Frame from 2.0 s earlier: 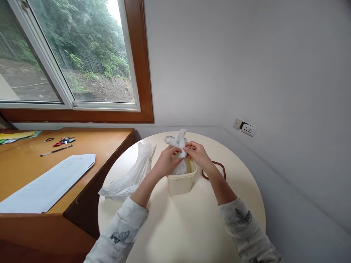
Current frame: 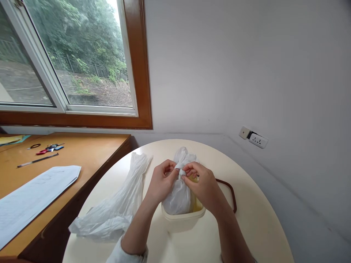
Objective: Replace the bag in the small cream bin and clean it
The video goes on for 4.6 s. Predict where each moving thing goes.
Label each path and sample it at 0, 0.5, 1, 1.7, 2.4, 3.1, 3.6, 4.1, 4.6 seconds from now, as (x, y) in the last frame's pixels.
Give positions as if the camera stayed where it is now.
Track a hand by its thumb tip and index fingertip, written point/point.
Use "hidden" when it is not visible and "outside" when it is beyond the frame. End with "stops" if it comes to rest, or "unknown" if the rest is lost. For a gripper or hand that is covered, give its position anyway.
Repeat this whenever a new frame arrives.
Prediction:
right hand: (185, 177)/(183, 172) (185, 179)/(183, 179) (180, 185)/(184, 183) (181, 180)/(186, 184) (184, 180)/(190, 185) (186, 176)/(193, 185) (187, 171)/(186, 176) (186, 175)/(189, 179) (182, 174)/(189, 185)

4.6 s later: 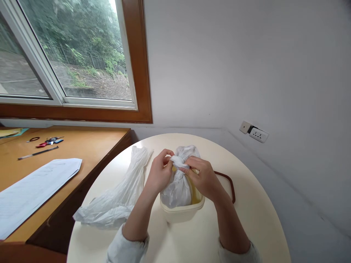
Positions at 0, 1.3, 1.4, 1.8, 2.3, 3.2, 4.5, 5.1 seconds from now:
left hand: (175, 160)/(175, 159) (176, 159)/(178, 160) (175, 159)/(176, 161) (173, 157)/(174, 157) (170, 157)/(169, 159) (170, 158)/(165, 157) (169, 158)/(173, 161) (174, 161)/(179, 161)
right hand: (183, 166)/(190, 176) (185, 165)/(186, 168) (187, 164)/(188, 170) (190, 167)/(188, 171) (191, 168)/(185, 157) (192, 163)/(195, 168) (207, 159)/(200, 156) (182, 171)/(179, 163)

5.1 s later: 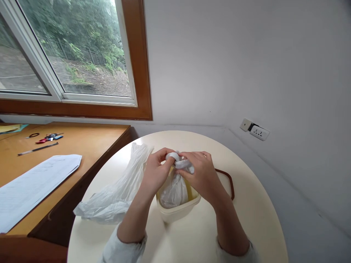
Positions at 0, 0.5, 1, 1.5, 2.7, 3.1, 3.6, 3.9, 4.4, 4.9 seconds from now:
white plastic bin bag: (175, 183) (177, 179) (177, 176) (177, 173) (170, 179) (177, 178) (176, 177) (175, 178) (177, 176) (172, 173)
small cream bin: (179, 207) (179, 207) (179, 207) (179, 207) (176, 212) (182, 211) (186, 207) stops
left hand: (174, 157)/(179, 157) (172, 155)/(176, 160) (173, 155)/(178, 153) (177, 161)/(180, 160) (161, 156)/(164, 143) (172, 195)/(167, 192) (173, 197)/(166, 203) (173, 196)/(167, 205) (191, 199)/(181, 203) unknown
right hand: (181, 167)/(179, 159) (202, 158)/(193, 157) (212, 152)/(207, 148) (214, 150)/(210, 141) (183, 164)/(183, 171) (185, 157)/(185, 166) (182, 159)/(183, 169) (180, 162)/(182, 171) (181, 165)/(183, 173) (187, 176)/(187, 183)

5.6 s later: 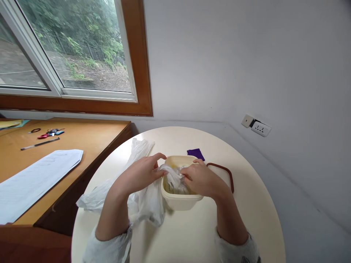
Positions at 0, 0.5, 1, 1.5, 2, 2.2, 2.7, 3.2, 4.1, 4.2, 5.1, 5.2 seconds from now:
white plastic bin bag: (162, 184) (162, 189) (182, 174) (176, 171) (175, 177) (181, 182) (170, 201) (175, 224) (190, 183) (190, 185) (187, 196) (188, 198)
left hand: (167, 169)/(168, 160) (170, 148)/(172, 143) (174, 191)/(176, 145) (174, 155)/(175, 172) (157, 124)/(155, 130) (162, 118)/(162, 119) (167, 138)/(161, 130) (171, 187)/(153, 185) (148, 176)/(137, 175) (148, 178)/(136, 177) (174, 171)/(164, 179) (171, 174)/(160, 180)
right hand: (188, 176)/(189, 186) (172, 185)/(174, 162) (193, 155)/(194, 149) unknown

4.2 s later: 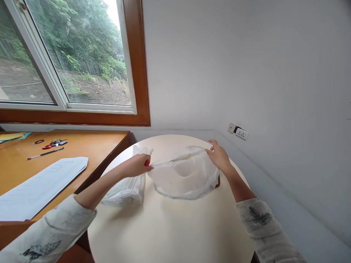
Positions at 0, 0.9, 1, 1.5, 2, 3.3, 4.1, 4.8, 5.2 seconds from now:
white plastic bin bag: (184, 173) (181, 180) (182, 181) (180, 181) (176, 185) (179, 190) (180, 187) (177, 196) (176, 197)
small cream bin: (179, 183) (179, 183) (179, 183) (179, 183) (179, 183) (180, 185) (180, 186) (178, 191) (174, 193)
left hand: (153, 168)/(145, 167) (171, 163)/(164, 169) (170, 165)/(161, 170) (168, 177)/(160, 184) (161, 166)/(164, 170) (169, 173)/(163, 183) (166, 167)/(165, 178) (166, 192)/(165, 208) (161, 179)/(154, 189)
right hand: (208, 149)/(209, 141) (199, 177)/(192, 176) (200, 178)/(194, 177) (205, 168)/(204, 162) (193, 172)/(194, 181) (179, 200)/(188, 210) (197, 176)/(206, 186) (195, 166)/(199, 173) (196, 181)/(201, 190)

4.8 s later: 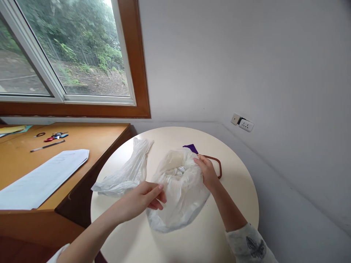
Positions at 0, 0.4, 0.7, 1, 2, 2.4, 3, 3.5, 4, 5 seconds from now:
left hand: (165, 185)/(164, 201) (160, 172)/(153, 182) (160, 170)/(149, 180) (154, 168)/(143, 179) (155, 189)/(162, 189) (153, 198)/(161, 197) (156, 200)/(160, 194) (167, 202)/(175, 186) (167, 199)/(176, 187) (162, 185)/(160, 186)
right hand: (196, 158)/(200, 165) (197, 174)/(201, 183) (195, 163)/(199, 172) (195, 164)/(205, 173) (195, 186)/(192, 185) (205, 190)/(201, 192) (205, 177)/(197, 175) (172, 182)/(166, 182) (174, 181)/(172, 183) (191, 153)/(183, 154)

